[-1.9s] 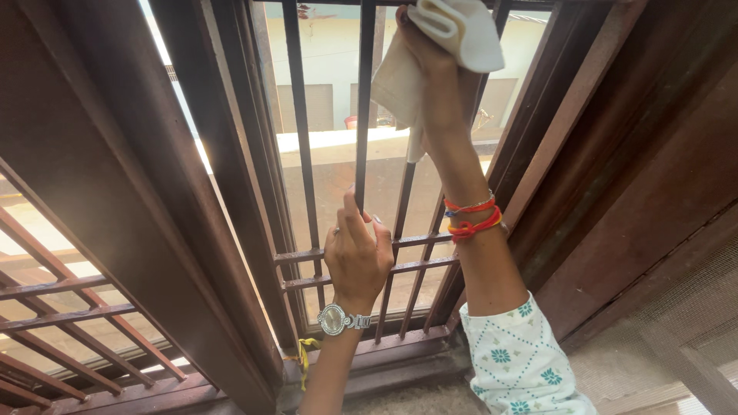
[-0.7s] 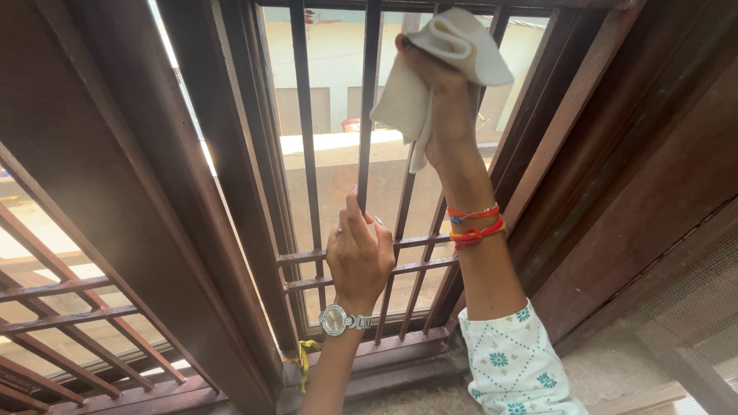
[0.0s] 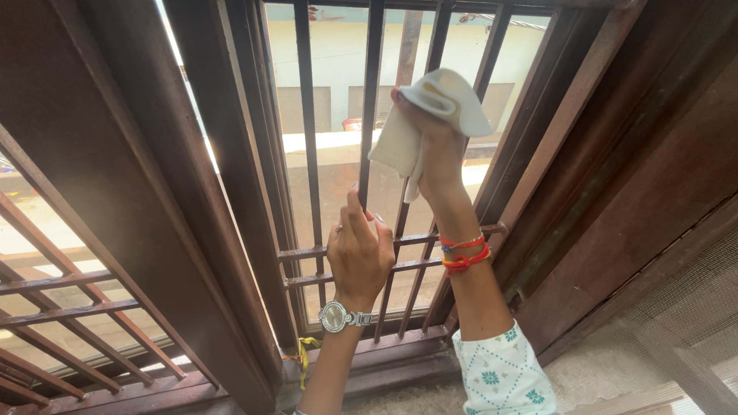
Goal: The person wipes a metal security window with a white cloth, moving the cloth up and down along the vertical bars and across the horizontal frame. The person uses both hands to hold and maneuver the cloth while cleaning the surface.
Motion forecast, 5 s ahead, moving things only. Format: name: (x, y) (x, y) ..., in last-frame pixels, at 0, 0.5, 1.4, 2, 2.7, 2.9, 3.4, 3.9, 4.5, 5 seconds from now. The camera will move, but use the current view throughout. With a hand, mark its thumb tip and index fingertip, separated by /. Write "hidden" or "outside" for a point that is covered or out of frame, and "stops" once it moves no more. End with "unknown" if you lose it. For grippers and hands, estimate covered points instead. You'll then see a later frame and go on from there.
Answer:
white cloth: (435, 110) (423, 148) (415, 189) (412, 201) (396, 222) (416, 248) (372, 97) (376, 87) (358, 239) (302, 59)
left hand: (374, 219)/(352, 185) (375, 220)/(351, 186) (373, 228)/(350, 186) (370, 233)/(351, 182) (370, 222)/(349, 182) (367, 225)/(349, 182) (366, 225)/(347, 183) (366, 229)/(344, 185) (308, 241)/(289, 208) (301, 231)/(283, 203)
right hand: (399, 98)/(411, 90) (394, 136)/(403, 132) (390, 179)/(390, 174) (390, 195)/(391, 191) (383, 229)/(400, 211) (401, 238)/(409, 209) (356, 112)/(384, 69) (336, 75)/(358, 60) (339, 233)/(355, 208) (269, 63)/(303, 34)

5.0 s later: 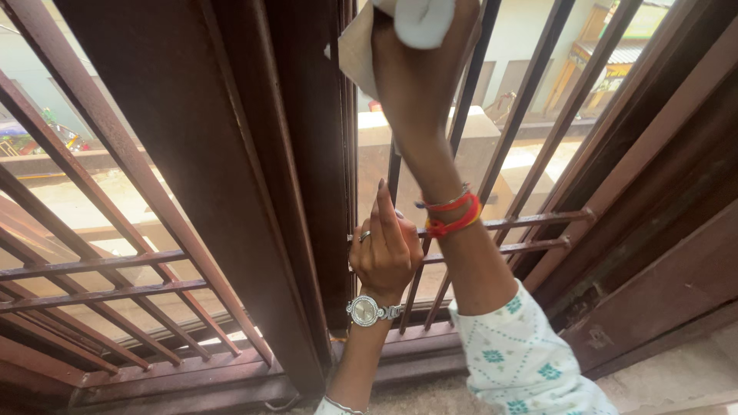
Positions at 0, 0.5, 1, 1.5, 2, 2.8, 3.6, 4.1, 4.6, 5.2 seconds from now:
white cloth: (413, 23) (407, 61) (409, 159) (393, 192) (468, 325) (507, 18) (459, 175) (446, 199) (544, 224) (509, 140)
left hand: (388, 212)/(377, 181) (401, 217)/(383, 183) (408, 245)/(404, 216) (439, 193)/(416, 150) (414, 161)/(404, 163) (418, 162)/(408, 166) (415, 156)/(402, 164) (419, 161)/(402, 165) stops
right hand: (376, 27)/outside (378, 81)/(425, 49) (384, 144)/(388, 140) (378, 192)/(401, 168) (451, 302)/(470, 261) (471, 11)/outside (431, 162)/(452, 148) (423, 185)/(458, 157) (524, 213)/(579, 190) (501, 129)/(514, 98)

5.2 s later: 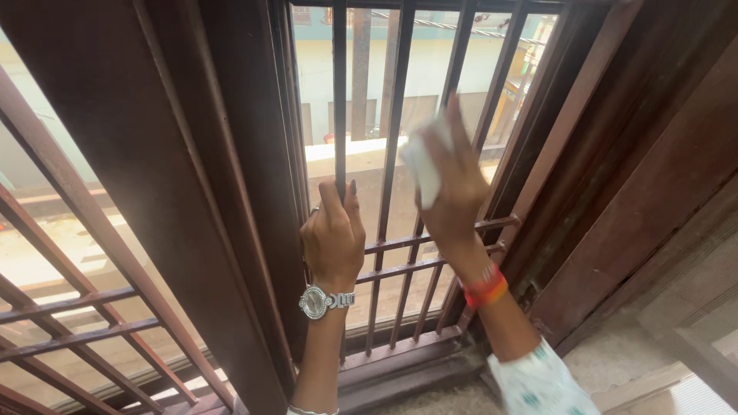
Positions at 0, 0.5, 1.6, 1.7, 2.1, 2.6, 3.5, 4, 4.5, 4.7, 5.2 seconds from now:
white cloth: (424, 159) (431, 122) (426, 73) (423, 104) (457, 194) (505, 56) (566, 41) (520, 140) (495, 199) (494, 204) (417, 247)
right hand: (418, 151)/(422, 125) (415, 119)/(427, 82) (387, 114)/(436, 50) (391, 147)/(428, 91) (447, 191)/(444, 166) (491, 60)/(500, 63) (553, 36)/(562, 45) (507, 133)/(516, 136) (488, 200)/(497, 188) (482, 211)/(497, 199) (413, 275)/(395, 246)

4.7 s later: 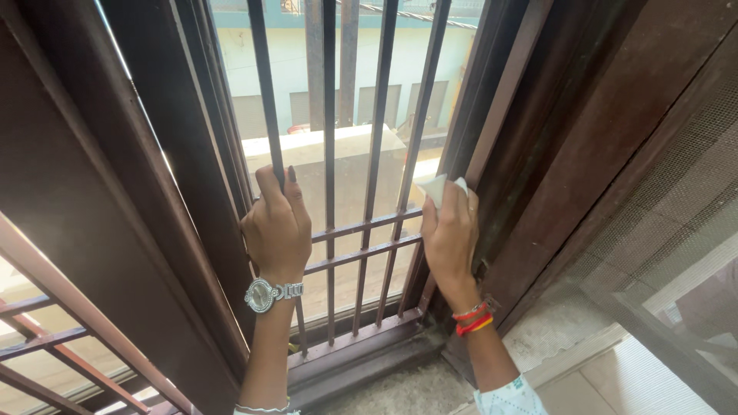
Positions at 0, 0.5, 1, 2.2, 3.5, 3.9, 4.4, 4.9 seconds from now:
white cloth: (438, 189) (363, 237) (452, 188) (397, 216) (361, 23) (330, 234) (242, 84) (338, 72)
left hand: (290, 174)/(282, 178) (286, 174)/(278, 177) (287, 176)/(275, 173) (303, 188)/(303, 176) (267, 199)/(307, 178) (226, 202)/(298, 164) (225, 203)/(288, 166) (235, 205)/(303, 171)
right hand: (427, 196)/(441, 184) (362, 265)/(341, 237) (421, 201)/(447, 167) (419, 205)/(418, 204) (341, 64)/(328, 30) (328, 249)/(318, 231) (240, 116)/(227, 62) (324, 73)/(341, 46)

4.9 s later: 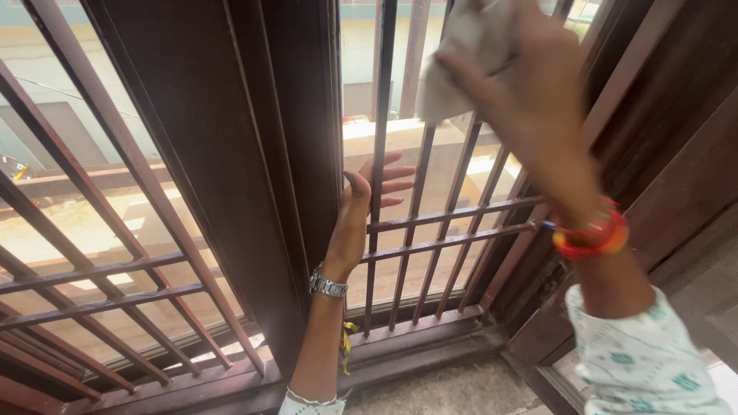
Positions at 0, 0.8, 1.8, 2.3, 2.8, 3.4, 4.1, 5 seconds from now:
white cloth: (467, 58) (491, 45) (494, 173) (608, 27) (531, 177) (467, 210) (542, 240) (437, 279)
left hand: (352, 179)/(399, 154) (384, 183)/(400, 158) (401, 181)/(400, 157) (406, 178)/(402, 156) (408, 181)/(401, 159) (399, 182)/(404, 150) (404, 180)/(403, 162) (408, 184)/(405, 161)
right hand: (454, 59)/(474, 32) (465, 62)/(476, 31) (481, 188)/(483, 168) (544, 51)/(570, 31) (513, 191)/(522, 182) (450, 232)/(452, 225) (528, 252)/(542, 244) (462, 302)/(455, 265)

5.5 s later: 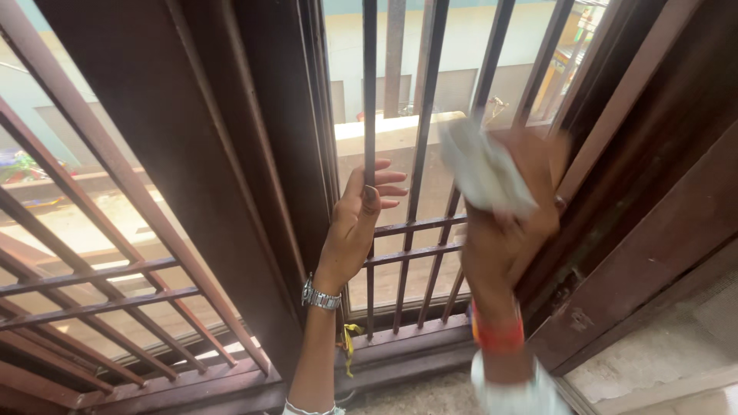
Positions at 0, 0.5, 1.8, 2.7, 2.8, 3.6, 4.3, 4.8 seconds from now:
white cloth: (484, 167) (393, 204) (421, 35) (401, 210) (447, 166) (473, 103) (609, 98) (554, 21)
left hand: (371, 190)/(390, 162) (349, 185)/(375, 164) (349, 178)/(390, 176) (358, 175)/(388, 174) (357, 176)/(389, 174) (374, 174)/(389, 171) (375, 178)/(385, 172) (380, 179)/(384, 171)
right hand: (476, 171)/(503, 141) (395, 228)/(382, 197) (417, 42)/(433, 11) (398, 220)/(418, 209) (447, 175)/(462, 167) (450, 101)/(474, 83) (565, 105)/(585, 87) (531, 13)/outside

